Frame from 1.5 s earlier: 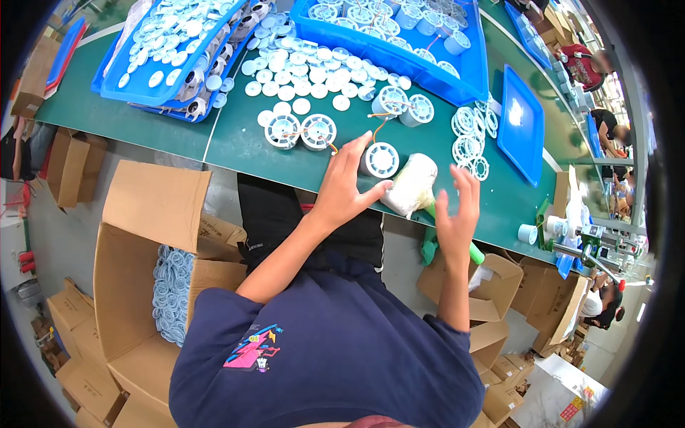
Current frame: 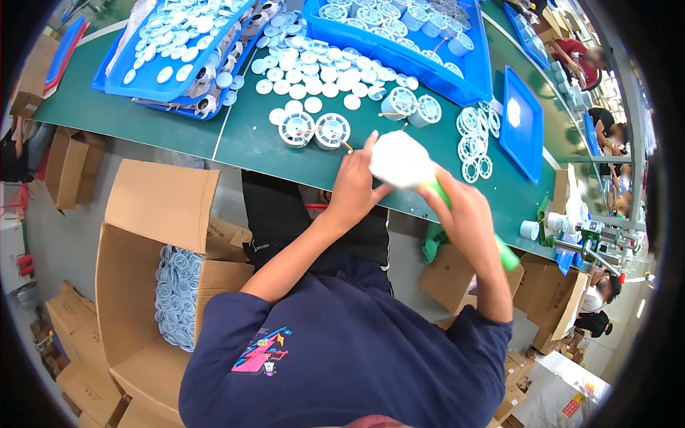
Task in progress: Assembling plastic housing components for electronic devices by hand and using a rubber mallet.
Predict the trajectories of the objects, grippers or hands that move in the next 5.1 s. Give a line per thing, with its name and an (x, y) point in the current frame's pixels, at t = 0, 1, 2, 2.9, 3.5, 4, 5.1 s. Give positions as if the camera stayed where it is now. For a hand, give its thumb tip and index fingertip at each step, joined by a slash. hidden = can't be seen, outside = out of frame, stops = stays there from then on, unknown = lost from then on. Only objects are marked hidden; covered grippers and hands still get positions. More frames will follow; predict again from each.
white-headed mallet with green handle: (424, 182) (432, 193) (446, 182) stops
light blue cylindrical housing with wire: (398, 104) (398, 104) (382, 147) (386, 149) (382, 146) (388, 143) (391, 155)
left hand: (390, 185)/(374, 133) (419, 155)/(417, 134) (382, 168)/(379, 135) (371, 166)/(372, 158) (366, 161)/(366, 154) (375, 162)/(370, 154) (390, 173)/(382, 136)
right hand: (423, 192)/(430, 164) (429, 206)/(443, 185) (379, 75)/(378, 68) (389, 149)/(388, 135) (389, 152)/(388, 133) (493, 89)/(495, 81) (394, 148)/(397, 134)

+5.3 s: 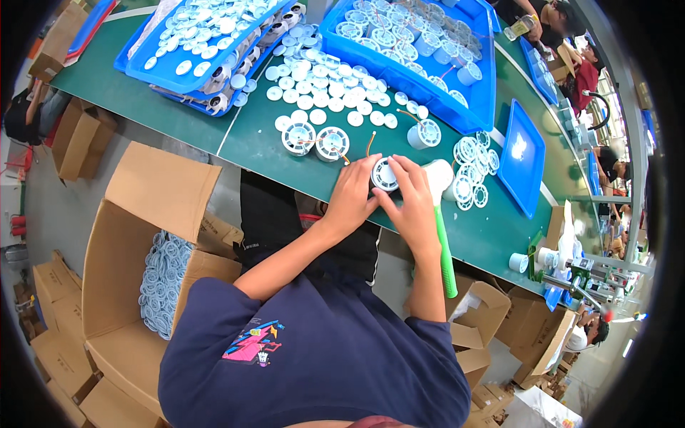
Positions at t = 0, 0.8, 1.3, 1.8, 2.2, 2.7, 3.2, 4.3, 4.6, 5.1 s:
white-headed mallet with green handle: (438, 203) (438, 203) (431, 202) (458, 183) (445, 205) (404, 218) (414, 170) (414, 178) stops
light blue cylindrical housing with wire: (386, 174) (384, 174) (384, 176) (385, 174) (385, 175) (385, 173) (388, 181) (456, 212) (484, 233) (481, 232)
small white plastic disc: hidden hidden hidden hidden hidden hidden hidden hidden (377, 117) (355, 120)
left hand: (381, 193)/(379, 156) (382, 190)/(377, 155) (393, 194)/(378, 157) (394, 194)/(378, 155) (392, 195)/(379, 157) (384, 191)/(360, 140) (393, 197)/(361, 141) (359, 212)/(356, 183) (346, 184)/(316, 145) (350, 188)/(333, 147)
right hand: (380, 188)/(392, 159) (372, 181)/(396, 160) (411, 202)/(432, 179) (446, 189)/(443, 182) (447, 209)/(436, 206) (401, 228)/(412, 191) (415, 182)/(419, 158) (448, 215)/(474, 201) (483, 230)/(503, 230) (359, 134)/(354, 120)

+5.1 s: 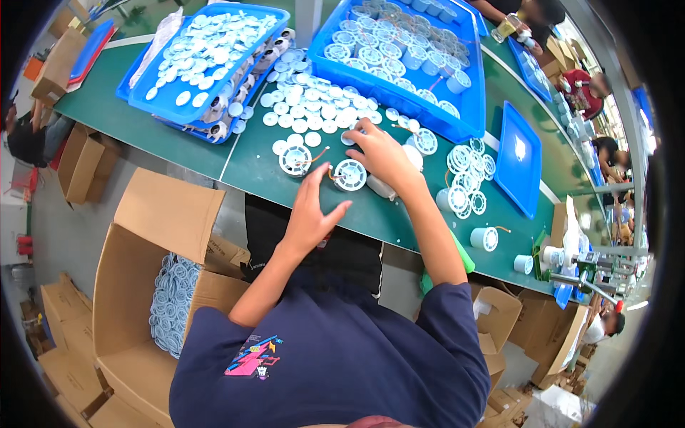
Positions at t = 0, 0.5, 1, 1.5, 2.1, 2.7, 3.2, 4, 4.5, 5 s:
light blue cylindrical housing with wire: (349, 175) (349, 173) (353, 180) (355, 182) stops
small white plastic disc: (348, 138) (369, 148) (364, 163) (358, 178) hidden hidden hidden hidden hidden hidden
light blue slotted ring cover: hidden hidden hidden (470, 157) (359, 182) stops
left hand: (347, 204)/(328, 166) (359, 195)/(331, 158) (363, 193)/(342, 166) (372, 199)/(351, 162) (362, 198)/(339, 164) (361, 201)/(342, 166) (361, 201)/(346, 168) (362, 202)/(345, 167) (365, 201)/(345, 168) (371, 202)/(349, 169)
right hand: (353, 152)/(348, 137) (371, 149)/(370, 148) (398, 165)/(401, 152) (463, 160)/(476, 152) (346, 191)/(369, 169) (345, 195)/(368, 171) (351, 195)/(369, 168) (350, 199)/(369, 173) (352, 194)/(368, 170) (387, 201)/(393, 182)

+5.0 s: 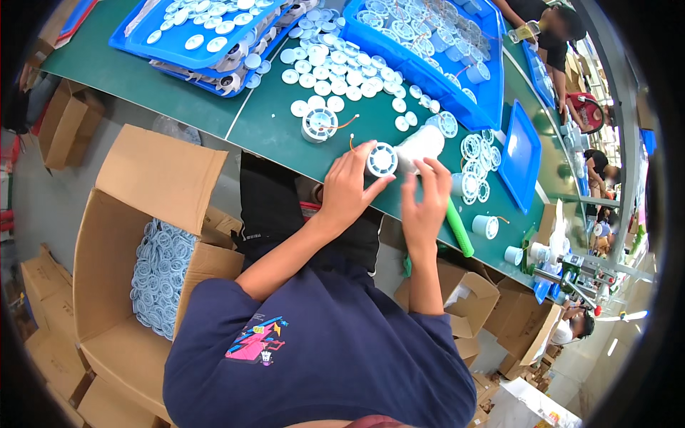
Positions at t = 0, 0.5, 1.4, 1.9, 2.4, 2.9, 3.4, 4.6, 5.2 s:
white-headed mallet with green handle: (430, 166) (435, 169) (419, 222) (413, 161) stops
light blue cylindrical housing with wire: (381, 160) (387, 161) (385, 162) (382, 167) (387, 173) (451, 174) hidden (465, 184) (465, 184)
light blue cylindrical housing with wire: (319, 125) (319, 125) (319, 125) (319, 125) (319, 125) (319, 125) (326, 129) (343, 165) (336, 165)
small white plastic disc: hidden hidden hidden hidden hidden hidden hidden (385, 147) (366, 155)
light blue slotted ring cover: (382, 158) (387, 160) (387, 160) (388, 166) (389, 172) hidden hidden hidden hidden
left hand: (391, 179)/(375, 142) (395, 179)/(377, 142) (379, 178)/(363, 135) (385, 184)/(358, 136) (387, 189)/(375, 155) (374, 197)/(371, 164) (331, 149)/(305, 105) (344, 184)/(352, 148) (337, 177)/(339, 142)
right hand: (408, 180)/(417, 163) (433, 178)/(445, 166) (418, 231)/(430, 203) (409, 176)/(420, 145) (413, 166)/(425, 144) (437, 177)/(465, 160) (443, 159)/(448, 143) (380, 153)/(380, 141) (340, 176)/(340, 144)

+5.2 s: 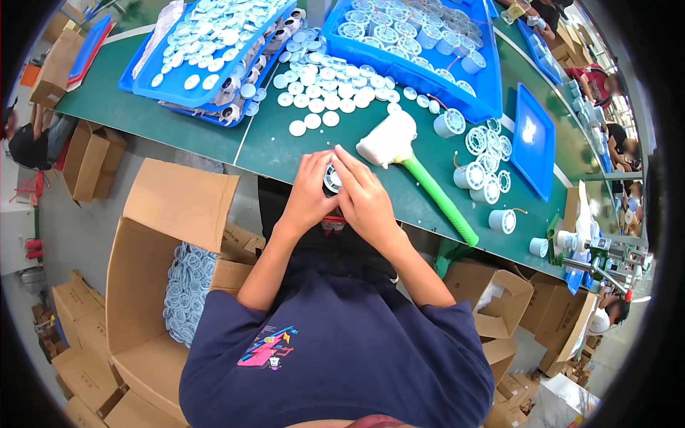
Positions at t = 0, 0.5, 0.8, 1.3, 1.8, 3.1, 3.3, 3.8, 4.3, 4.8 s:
light blue cylindrical housing with wire: (334, 178) (337, 178) (338, 178) (337, 178) (344, 176) (349, 176) (349, 176) (351, 176) (355, 178) (357, 176)
small white plastic disc: (362, 164) (348, 172) (339, 177) (342, 175) (345, 173) hidden hidden hidden hidden hidden
light blue slotted ring cover: hidden hidden hidden (476, 141) (478, 140) (348, 174) (347, 174) (348, 176) stops
left hand: (341, 189)/(337, 155) (341, 188)/(335, 157) (344, 190)/(336, 155) (343, 186)/(340, 156) (360, 185)/(341, 156) (355, 191)/(339, 158) (357, 190)/(340, 158) (352, 190)/(339, 159) (356, 191)/(343, 163) (360, 189)/(343, 164)
right hand: (342, 187)/(336, 157) (341, 190)/(332, 159) (341, 195)/(331, 158) (340, 189)/(338, 170) (473, 141)/(484, 142) (360, 178)/(369, 179) (343, 189)/(352, 157) (341, 191)/(350, 159) (339, 186)/(359, 159) (339, 181)/(359, 158)

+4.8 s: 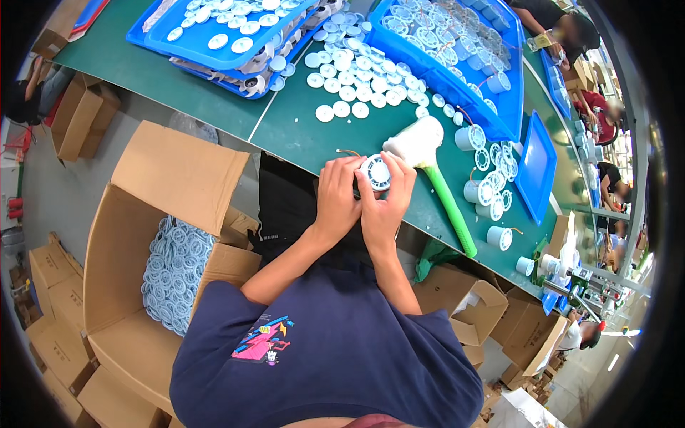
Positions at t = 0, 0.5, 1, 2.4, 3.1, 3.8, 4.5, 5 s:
white-headed mallet with green handle: (428, 164) (428, 164) (448, 164) (419, 159) stops
light blue cylindrical housing with wire: (376, 173) (374, 174) (375, 173) (378, 175) (413, 198) (481, 211) stops
light blue cylindrical housing with wire: (470, 138) (470, 138) (470, 138) (470, 138) (470, 138) (471, 132) (334, 154) (341, 154)
light blue slotted ring cover: (377, 172) (376, 172) (377, 172) (381, 174) (419, 198) hidden hidden hidden
left hand: (375, 186)/(363, 159) (378, 190)/(362, 155) (382, 192)/(361, 153) (381, 189)/(346, 141) (403, 213)/(405, 177) (469, 146)/(471, 116) (339, 174)/(334, 133) (341, 173)/(337, 139)
right hand: (357, 175)/(383, 155) (361, 181)/(389, 154) (437, 171)/(439, 162) (413, 174)/(422, 151) (400, 206)/(428, 175) (478, 220)/(489, 212) (420, 106)/(416, 93) (414, 103)/(416, 89)

